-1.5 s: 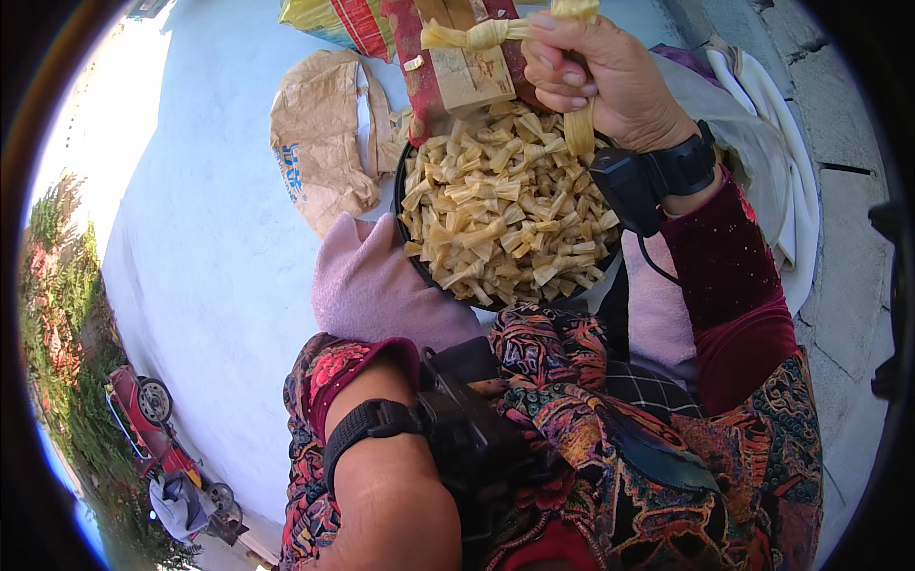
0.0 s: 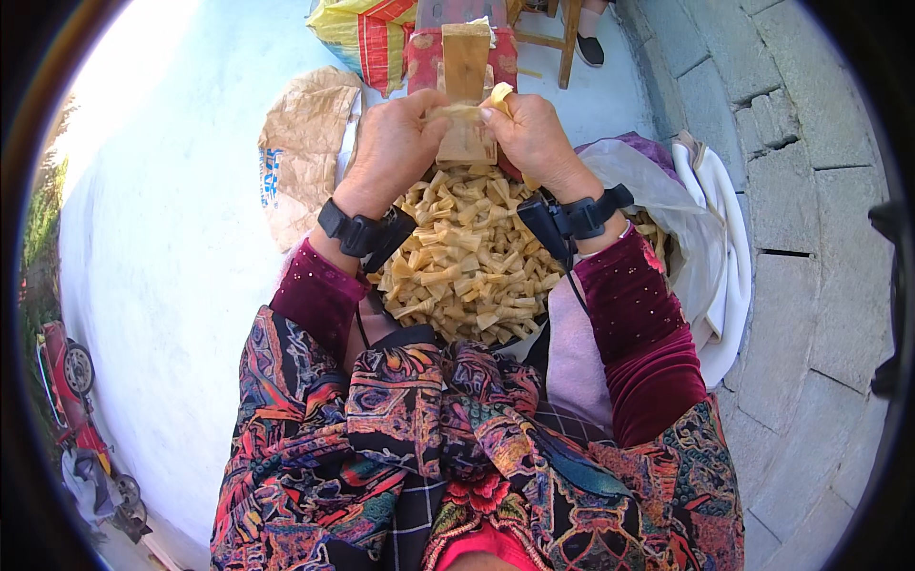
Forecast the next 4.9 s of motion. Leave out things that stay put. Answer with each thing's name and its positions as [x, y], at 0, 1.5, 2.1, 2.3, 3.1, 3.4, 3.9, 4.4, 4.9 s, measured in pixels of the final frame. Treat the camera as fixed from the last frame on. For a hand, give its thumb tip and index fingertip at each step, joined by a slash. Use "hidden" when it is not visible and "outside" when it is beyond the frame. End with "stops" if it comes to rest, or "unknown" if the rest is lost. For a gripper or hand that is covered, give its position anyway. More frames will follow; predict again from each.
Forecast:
long pale yellow tofu skin strip: [483, 106] [457, 130] [489, 133] [479, 117] [469, 163] [476, 148] [486, 146] [486, 169] [469, 92]
left hand: [446, 122]/[441, 107] [395, 86]/[434, 101] [473, 127]/[496, 118] [453, 144]/[473, 126] [451, 145]/[454, 146] [464, 153]/[450, 146] [428, 140]/[420, 183] [475, 187]/[462, 182] [447, 99]/[440, 94]
right hand: [481, 109]/[485, 117] [452, 163]/[447, 168] [460, 141]/[454, 132] [469, 129]/[455, 144] [481, 162]/[469, 159] [511, 139]/[487, 138] [530, 141]/[521, 153] [503, 163]/[506, 168] [492, 88]/[493, 95]

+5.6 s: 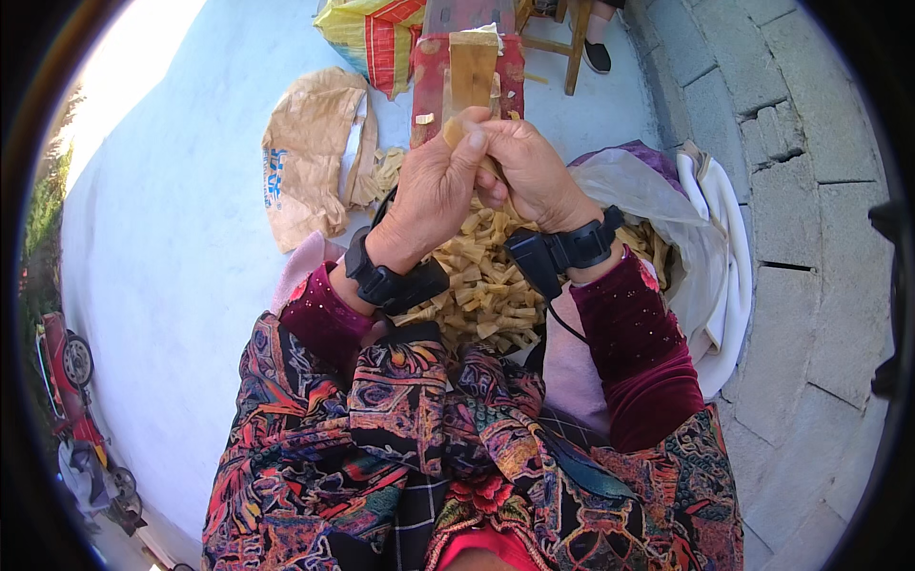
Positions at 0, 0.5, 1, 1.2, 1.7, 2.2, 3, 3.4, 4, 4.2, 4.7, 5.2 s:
long pale yellow tofu skin strip: [460, 137] [429, 135] [486, 135] [482, 173] [494, 153] [498, 139] [488, 135] [479, 106] [440, 128] [427, 144] [483, 120] [483, 154]
left hand: [477, 127]/[495, 137] [315, 81]/[369, 83] [451, 149]/[466, 131] [449, 149]/[462, 146] [456, 143]/[445, 142] [436, 133]/[423, 189] [456, 141]/[450, 134] [454, 111]/[444, 104] [389, 75]/[434, 88] [307, 67]/[357, 81] [467, 142]/[485, 125] [454, 147]/[460, 147]
right hand: [472, 120]/[458, 146] [479, 139]/[456, 169] [483, 134]/[475, 155] [480, 156]/[485, 178] [515, 148]/[496, 146] [527, 134]/[515, 141] [506, 127]/[509, 135] [491, 103]/[500, 108] [462, 135]/[452, 162] [467, 142]/[453, 173] [467, 145]/[465, 141] [472, 165]/[479, 157]

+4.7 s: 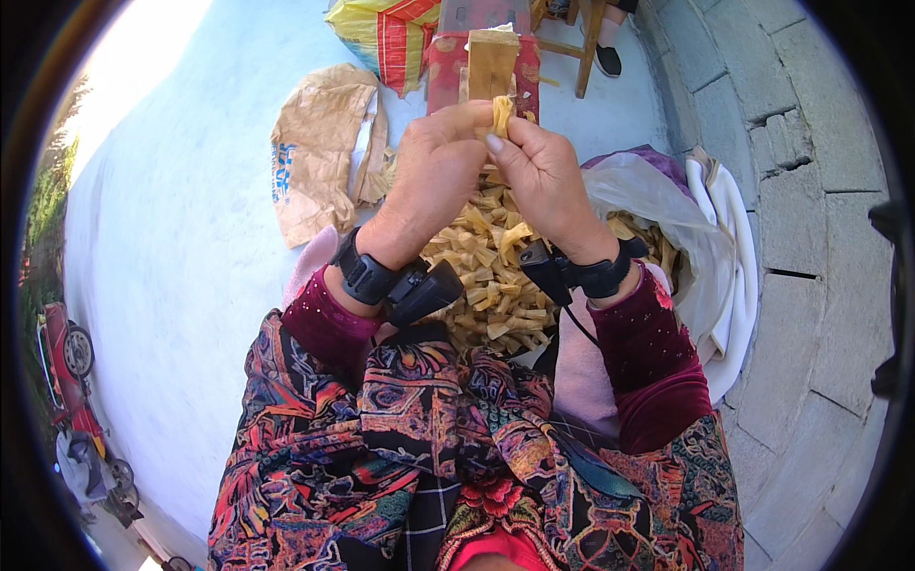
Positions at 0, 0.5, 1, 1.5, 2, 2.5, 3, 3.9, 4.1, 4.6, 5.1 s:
long pale yellow tofu skin strip: [502, 118] [501, 152] [500, 147] [511, 139] [524, 227] [503, 100] [501, 105] [491, 119] [497, 121] [475, 149] [487, 134]
left hand: [485, 140]/[503, 124] [472, 144]/[477, 145] [476, 140]/[467, 136] [461, 129]/[430, 187] [509, 187]/[489, 159] [472, 105]/[461, 107] [494, 153]/[479, 154] [487, 129]/[511, 107] [457, 140]/[477, 119] [456, 131]/[461, 130] [482, 151]/[468, 146]
right hand: [485, 143]/[482, 139] [490, 163]/[497, 156] [523, 148]/[505, 141] [546, 143]/[535, 151] [509, 167]/[510, 173] [521, 99]/[520, 106] [507, 106]/[508, 127] [476, 144]/[477, 137] [485, 134]/[478, 152] [480, 156]/[485, 155] [504, 137]/[485, 132]

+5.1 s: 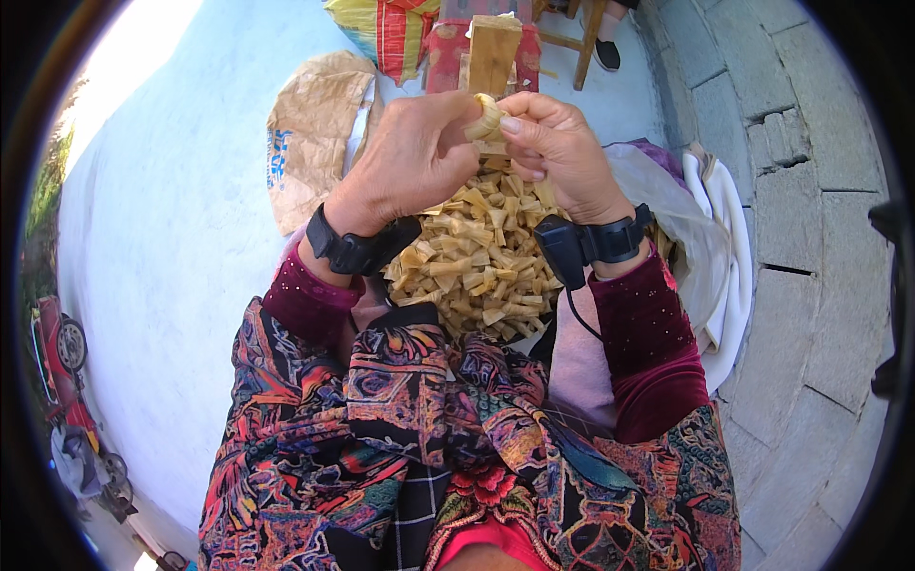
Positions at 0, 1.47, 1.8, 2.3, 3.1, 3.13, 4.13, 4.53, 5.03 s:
long pale yellow tofu skin strip: [488, 118] [494, 151] [501, 167] [565, 88] [432, 147] [430, 148] [487, 144] [498, 170] [492, 152]
left hand: [482, 135]/[469, 130] [497, 169]/[486, 150] [479, 188]/[468, 176] [507, 152]/[504, 178] [350, 35]/[378, 71] [342, 36]/[371, 74] [479, 145]/[506, 131] [476, 160]/[482, 150] [479, 141]/[472, 139]
right hand: [505, 122]/[486, 116] [501, 143]/[504, 158] [524, 158]/[524, 168] [564, 98]/[529, 87] [462, 154]/[446, 184] [460, 154]/[444, 185] [479, 153]/[487, 149] [504, 145]/[500, 173] [505, 156]/[492, 159]

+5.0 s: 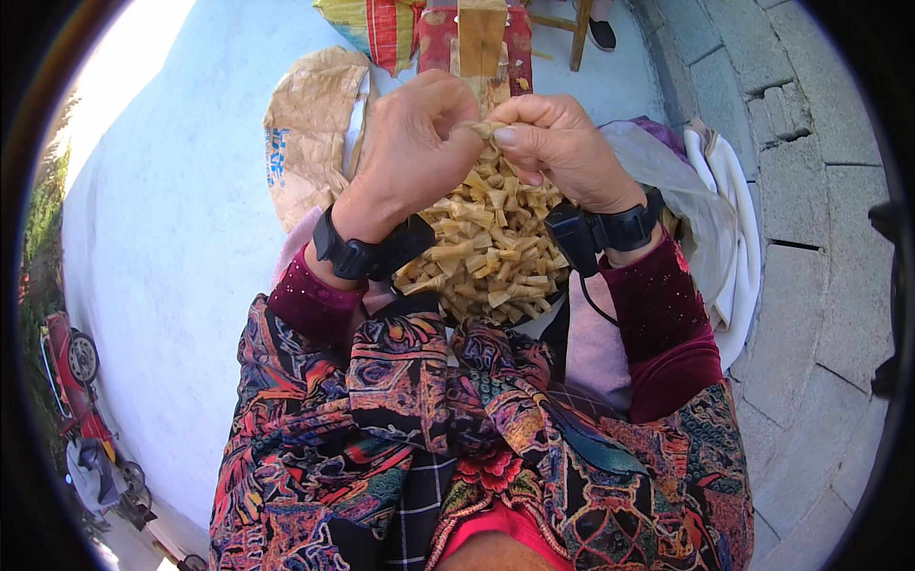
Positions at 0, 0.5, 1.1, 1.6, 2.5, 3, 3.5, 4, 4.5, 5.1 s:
long pale yellow tofu skin strip: [486, 131] [485, 115] [500, 124] [496, 140] [485, 121] [493, 137] [483, 69] [504, 89] [529, 131] [542, 276]
left hand: [472, 122]/[465, 120] [482, 130]/[456, 132] [446, 106]/[408, 164] [475, 122]/[452, 176] [451, 100]/[436, 124] [475, 143]/[458, 136] [462, 74]/[449, 75] [455, 81]/[441, 84] [499, 115]/[492, 141] [532, 273]/[512, 295]
right hand: [498, 134]/[486, 139] [505, 106]/[478, 114] [567, 114]/[566, 121] [488, 165]/[481, 131] [505, 141]/[500, 138] [516, 140]/[510, 142] [501, 69]/[501, 72] [504, 82]/[510, 87] [529, 115]/[510, 109] [517, 291]/[524, 274]

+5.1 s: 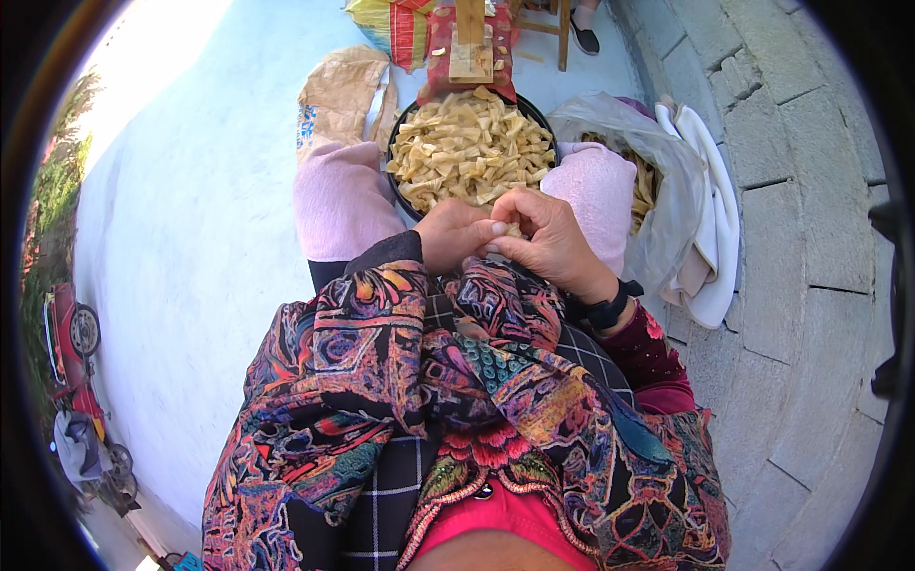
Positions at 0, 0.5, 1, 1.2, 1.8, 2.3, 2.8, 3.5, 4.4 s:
long pale yellow tofu skin strip: [512, 230] [521, 209] [530, 188] [534, 180] hidden hidden hidden hidden hidden
short pale yellow tofu skin piece: hidden hidden hidden hidden hidden [488, 217] [499, 240] [459, 129] [416, 48]
left hand: [501, 228]/[486, 255] [502, 265]/[473, 290] [497, 324]/[497, 320] [511, 184]/[496, 198] [464, 142]/[458, 137] [490, 237]/[504, 211] [499, 259]/[504, 244] [467, 124]/[455, 76] [410, 50]/[403, 43]
right hand: [489, 246]/[493, 228] [505, 281]/[507, 267] [527, 315]/[522, 303] [547, 193]/[550, 187] [503, 147]/[514, 154] [496, 226]/[504, 249] [506, 240]/[512, 266] [512, 129]/[510, 131] [446, 44]/[449, 45]

